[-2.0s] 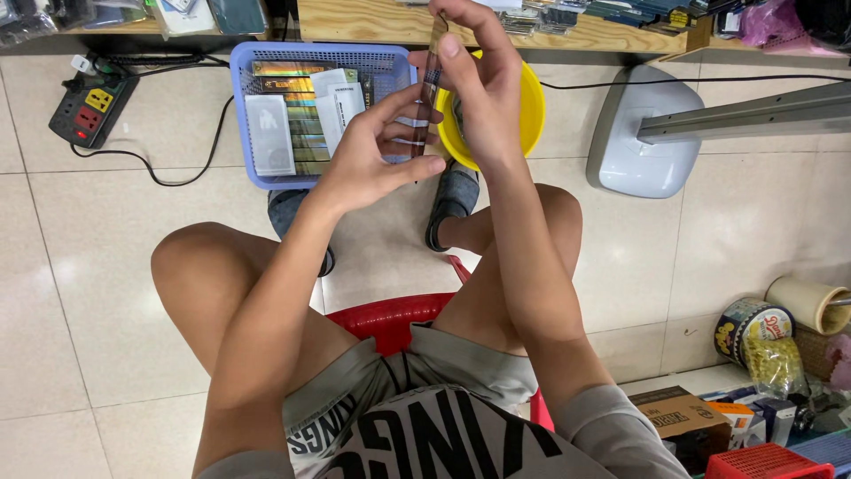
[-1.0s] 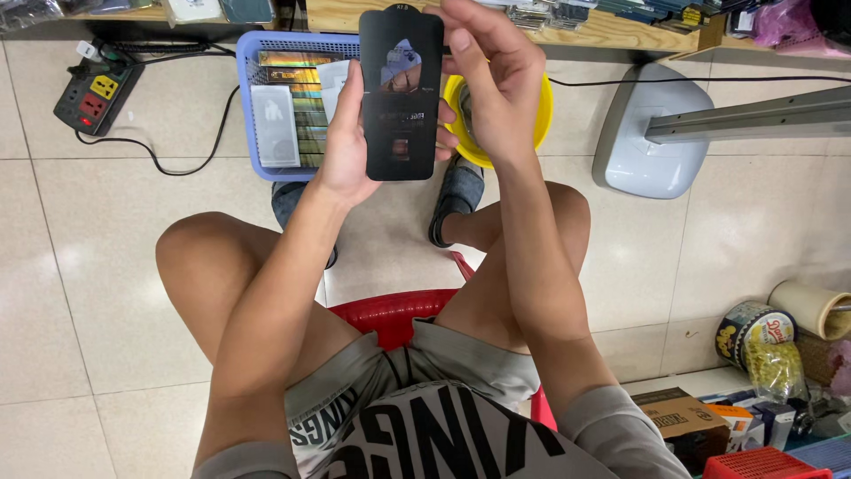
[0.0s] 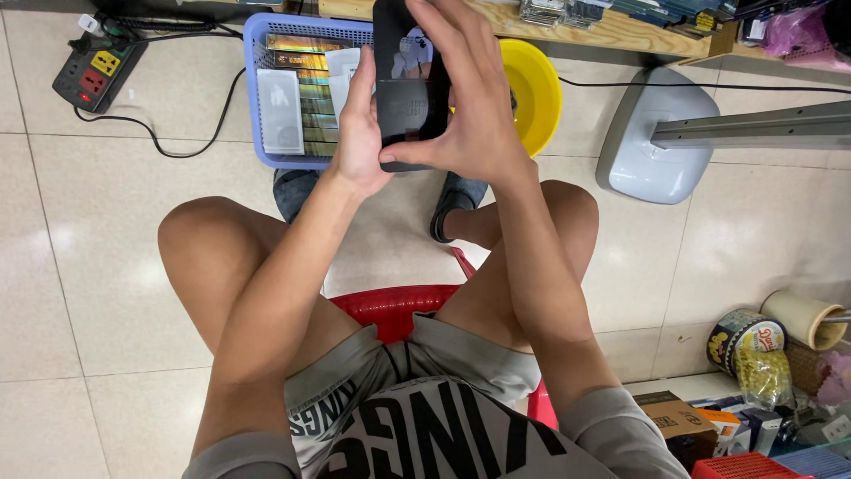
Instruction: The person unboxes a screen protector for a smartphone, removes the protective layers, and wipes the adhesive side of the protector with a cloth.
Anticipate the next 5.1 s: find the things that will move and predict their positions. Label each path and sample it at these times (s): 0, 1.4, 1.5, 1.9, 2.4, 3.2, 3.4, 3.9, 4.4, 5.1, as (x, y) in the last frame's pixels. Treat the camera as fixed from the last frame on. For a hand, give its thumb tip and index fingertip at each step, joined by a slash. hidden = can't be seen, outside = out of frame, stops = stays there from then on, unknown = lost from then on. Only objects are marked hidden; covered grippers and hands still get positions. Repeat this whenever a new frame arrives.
black glass screen protector: (410, 82) (419, 85) (420, 85) (416, 81) (415, 74) (437, 97) (445, 65) (459, 82) (436, 78) (448, 95)
left hand: (368, 50)/(438, 56) (377, 51)/(462, 77) (378, 52)/(468, 75) (369, 48)/(452, 86) (371, 45)/(453, 63) (405, 65)/(481, 106) (418, 78)/(454, 88) (465, 128)/(465, 64) (446, 113)/(444, 55) (456, 141)/(457, 74)
right hand: (370, 159)/(413, 5) (475, 26)/(462, 9) (477, 27)/(462, 10) (467, 48)/(458, 10) (394, 156)/(458, 18) (502, 27)/(491, 10) (433, 60)/(459, 6) (483, 39)/outside (409, 168)/outside (466, 45)/(462, 17)

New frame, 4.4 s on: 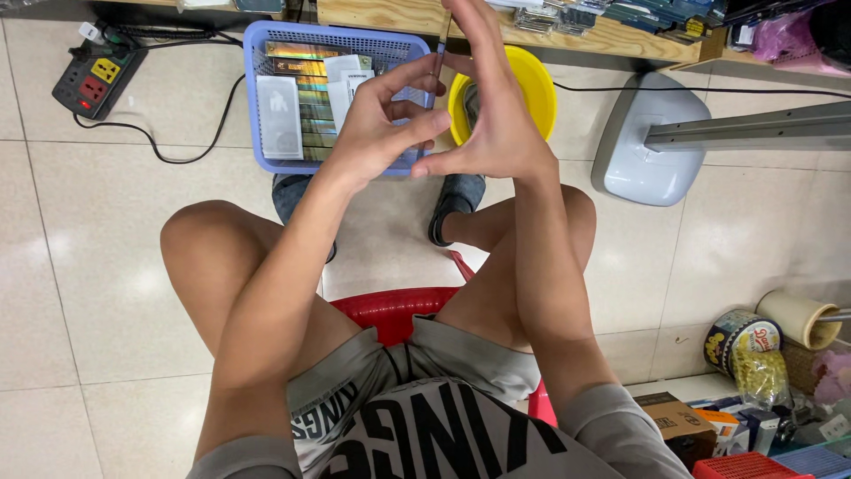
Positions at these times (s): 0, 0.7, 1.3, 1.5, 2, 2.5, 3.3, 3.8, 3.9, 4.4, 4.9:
black glass screen protector: (435, 82) (446, 98) (450, 109) (453, 105) (443, 126) (407, 120) (409, 126) (411, 131) (413, 132) (414, 129) (441, 79)
left hand: (445, 116)/(442, 60) (454, 143)/(455, 79) (457, 152)/(456, 83) (443, 142)/(450, 80) (441, 173)/(454, 85) (455, 173)/(427, 70) (457, 154)/(432, 73) (439, 139)/(436, 84) (442, 137)/(440, 86) (450, 166)/(438, 87) (437, 135)/(396, 10)
right hand: (409, 170)/outside (463, 50)/(460, 24) (478, 33)/(457, 41) (488, 27)/(463, 34) (461, 35)/(434, 55) (460, 51)/(426, 51) (409, 171)/(408, 102) (423, 146)/(420, 114) (428, 137)/(424, 115) (399, 197)/(415, 91) (493, 83)/(508, 38)

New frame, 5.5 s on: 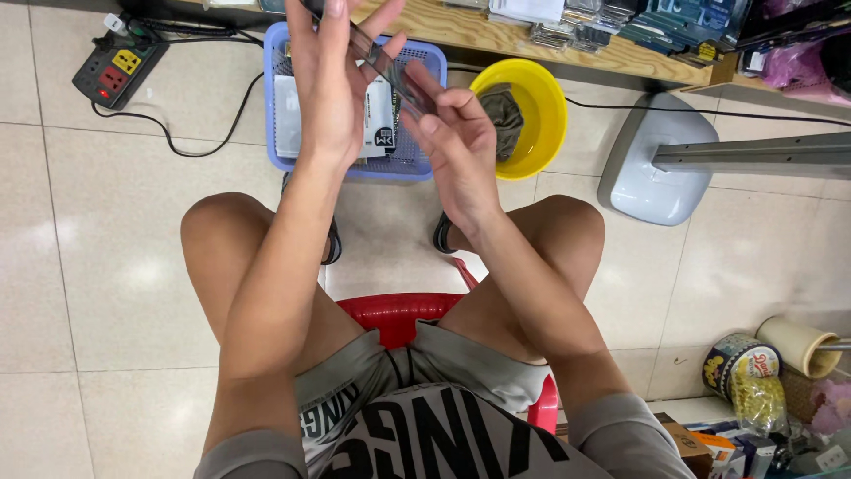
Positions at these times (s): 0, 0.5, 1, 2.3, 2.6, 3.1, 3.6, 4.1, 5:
black glass screen protector: (375, 57) (380, 98) (385, 99) (394, 89) (383, 103) (418, 80) (405, 81) (425, 92) (457, 144)
left hand: (340, 3)/outside (399, 45)/outside (361, 17)/(411, 4) (419, 102)/(412, 15) (399, 76)/(404, 40) (435, 188)/outside (442, 194)/(391, 11) (448, 202)/(416, 20) (457, 238)/(475, 92)
right hand: (423, 121)/(439, 111) (376, 195)/(376, 107) (376, 190)/(378, 118) (384, 188)/(391, 97) (379, 190)/(386, 106) (420, 150)/(397, 103) (405, 165)/(400, 93) (419, 149)/(461, 40) (488, 84)/(473, 58)

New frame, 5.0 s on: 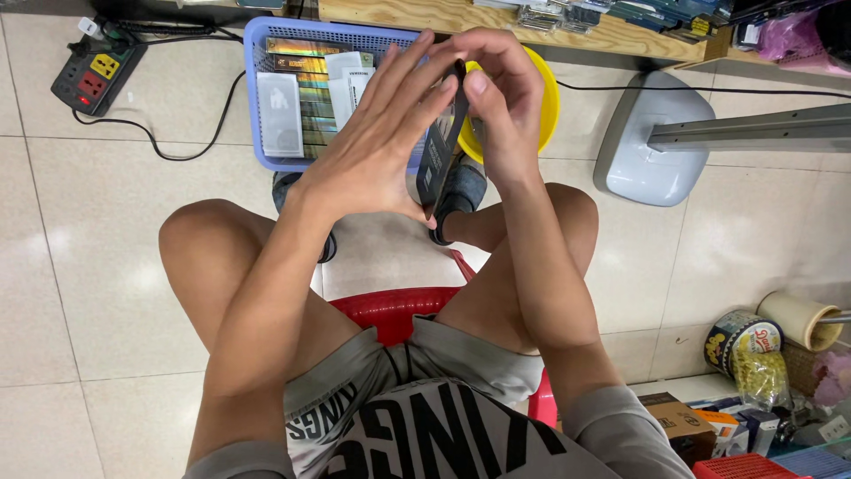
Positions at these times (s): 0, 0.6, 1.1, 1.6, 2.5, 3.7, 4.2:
black glass screen protector: (443, 140) (439, 134) (457, 94) (448, 87) (452, 93) (472, 115) (406, 48)
left hand: (450, 234)/(458, 85) (462, 236)/(442, 61) (419, 92)/(465, 73) (397, 73)/(474, 81) (394, 82)/(474, 83) (437, 104)/(493, 125) (358, 46)/(434, 29)
right hand: (470, 76)/(454, 49) (436, 108)/(442, 20) (438, 58)/(483, 16) (524, 37)/(488, 3) (548, 50)/(499, 17) (537, 20)/(486, 27) (590, 91)/(540, 135)

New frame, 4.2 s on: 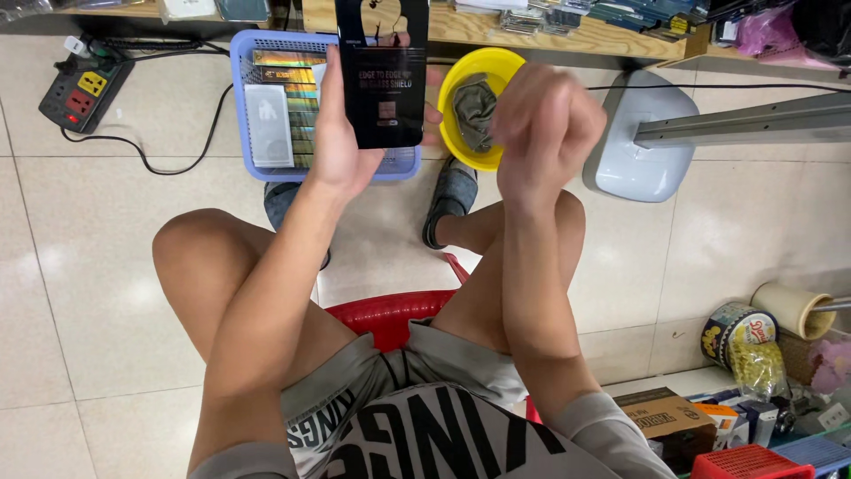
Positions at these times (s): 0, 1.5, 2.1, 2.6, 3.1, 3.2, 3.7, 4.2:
black glass screen protector: (383, 56) (390, 60) (400, 67) (415, 79) (451, 107) (447, 108) (450, 109) (559, 66)
left hand: (335, 55)/(411, 36) (334, 51)/(426, 41) (342, 60)/(435, 57) (360, 70)/(442, 68) (410, 98)/(477, 118) (410, 99)/(478, 118) (402, 93)/(480, 124) (371, 109)/(385, 110)
right hand: (557, 91)/(514, 135) (475, 462)/(433, 427) (591, 43)/(546, 68) (532, 26)/(505, 44) (473, 38)/(469, 29) (490, 30)/(466, 28) (515, 39)/(441, 21) (676, 45)/(611, 23)

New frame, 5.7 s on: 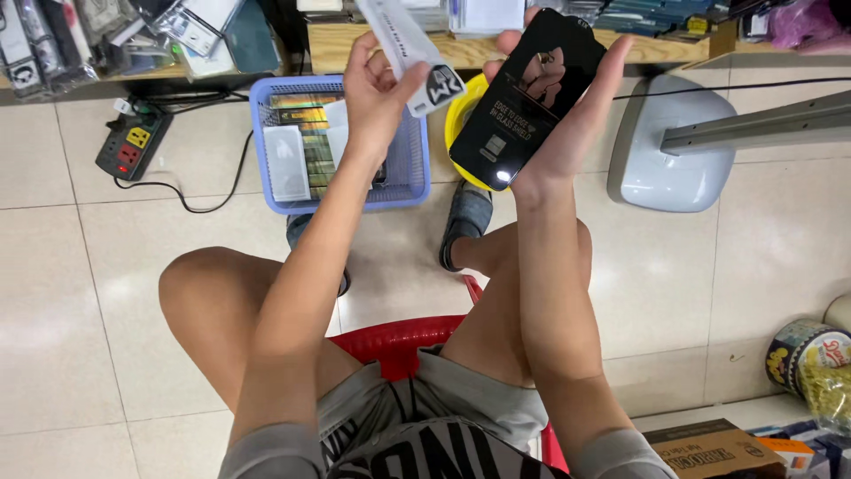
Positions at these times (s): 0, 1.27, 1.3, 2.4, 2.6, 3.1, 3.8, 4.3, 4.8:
black glass screen protector: (528, 98) (460, 107) (460, 108) (522, 79) (535, 79) (488, 94) (471, 88) (403, 126) (379, 144)
white translucent printed sleeve: (410, 48) (353, 115) (354, 116) (351, 135) (379, 146) (381, 155) (401, 167) (371, 158) (338, 157)
left hand: (421, 70)/(396, 44) (409, 151)/(394, 101) (409, 152)/(394, 102) (382, 125)/(388, 119) (395, 137)/(399, 133) (401, 147)/(405, 146) (420, 162)/(422, 178) (397, 136)/(375, 166) (380, 115)/(370, 150)
right hand: (626, 42)/(529, 20) (532, 30)/(431, 31) (531, 29)/(432, 33) (641, 48)/(533, 2) (665, 57)/(547, 7) (585, 39)/(462, 41) (566, 39)/(447, 25) (439, 59)/(382, 53) (422, 68)/(384, 84)

